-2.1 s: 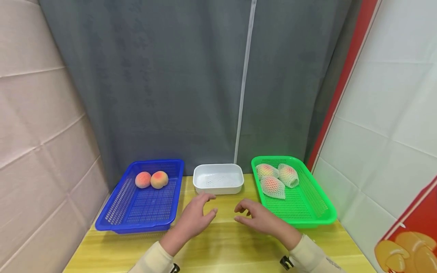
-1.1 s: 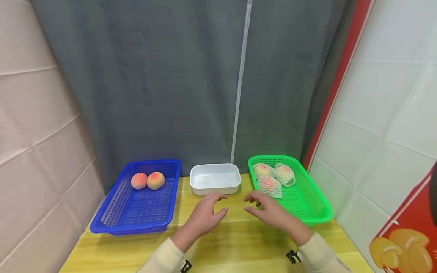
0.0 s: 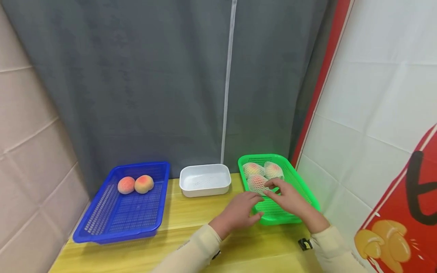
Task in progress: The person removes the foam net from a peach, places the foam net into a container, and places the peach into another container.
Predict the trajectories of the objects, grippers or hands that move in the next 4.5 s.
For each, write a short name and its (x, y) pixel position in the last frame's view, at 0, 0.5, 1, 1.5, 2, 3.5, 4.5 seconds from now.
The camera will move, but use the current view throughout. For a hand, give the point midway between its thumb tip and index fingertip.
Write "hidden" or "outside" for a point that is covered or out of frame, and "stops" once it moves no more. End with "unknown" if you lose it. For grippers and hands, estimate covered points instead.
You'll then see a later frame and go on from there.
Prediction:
pink-yellow peach: (257, 184) (257, 184) (257, 184) (257, 184) (255, 183) (255, 178) (247, 181)
white foam net: (258, 184) (258, 184) (258, 184) (258, 184) (256, 184) (255, 179) (246, 181)
left hand: (264, 208) (273, 210) (274, 210) (274, 211) (274, 213) (273, 216) (243, 207)
right hand: (265, 190) (266, 186) (262, 179) (254, 180) (252, 186) (254, 180) (244, 184)

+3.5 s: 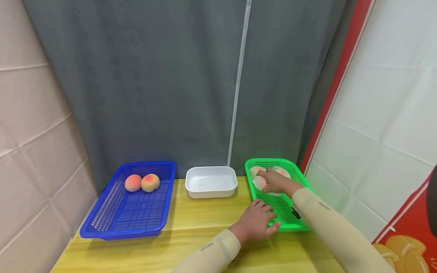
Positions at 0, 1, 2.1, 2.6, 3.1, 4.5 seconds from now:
pink-yellow peach: (262, 183) (253, 186) (222, 206) (219, 210) (217, 219) (215, 223)
white foam net: (262, 184) (252, 186) (220, 206) (217, 210) (215, 220) (214, 224)
left hand: (280, 223) (248, 212) (199, 204) (198, 203) (199, 205) (203, 208)
right hand: (261, 184) (250, 188) (220, 210) (217, 214) (215, 223) (210, 222)

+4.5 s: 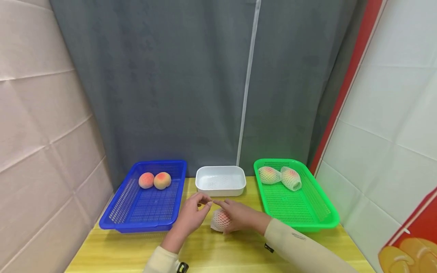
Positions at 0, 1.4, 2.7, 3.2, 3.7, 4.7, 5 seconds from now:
pink-yellow peach: (222, 221) (226, 220) (228, 211) (231, 199) (230, 199) (225, 201) (222, 201)
white foam net: (221, 221) (225, 220) (226, 212) (229, 200) (228, 200) (224, 202) (222, 202)
left hand: (211, 205) (211, 211) (209, 208) (210, 201) (214, 201) (219, 203) (219, 204)
right hand: (218, 219) (227, 215) (226, 212) (228, 201) (227, 201) (221, 205) (218, 206)

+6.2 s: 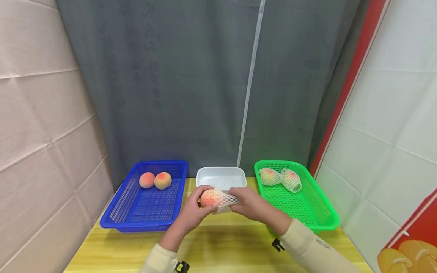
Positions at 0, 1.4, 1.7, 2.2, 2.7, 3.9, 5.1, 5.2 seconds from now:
pink-yellow peach: (211, 199) (204, 198) stops
white foam net: (225, 199) (226, 172) (220, 167) (213, 166) (213, 168) (208, 181) (218, 179) (218, 179)
left hand: (215, 199) (207, 197) stops
right hand: (230, 206) (231, 173) (224, 169) (217, 168) (216, 172) (210, 187) (226, 187) (228, 190)

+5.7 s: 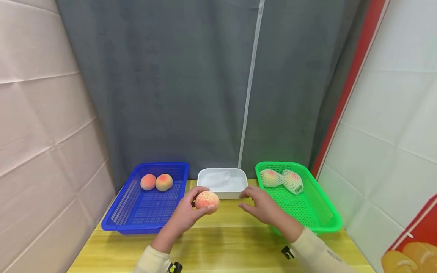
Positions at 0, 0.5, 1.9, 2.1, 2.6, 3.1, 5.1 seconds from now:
pink-yellow peach: (207, 202) (208, 203) (157, 183) (152, 183) (148, 181) (148, 184) (145, 193)
left hand: (211, 201) (212, 203) (155, 182) (150, 181) (146, 179) (146, 181) (144, 192)
right hand: (240, 205) (242, 209) (241, 212) (241, 213) (241, 213) (242, 214) (238, 216)

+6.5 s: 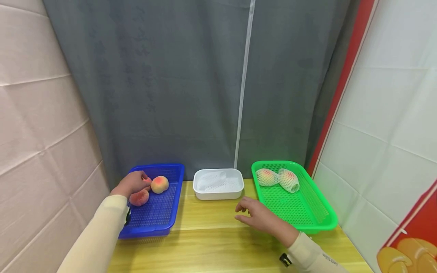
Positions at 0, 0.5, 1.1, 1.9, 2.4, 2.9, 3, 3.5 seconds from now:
left hand: (145, 184) (174, 180) (211, 210) (221, 220) (242, 214) (258, 213) (262, 215) (277, 221)
right hand: (236, 217) (235, 217) (235, 218) (236, 218) (255, 205) (267, 201) (268, 201) (272, 199)

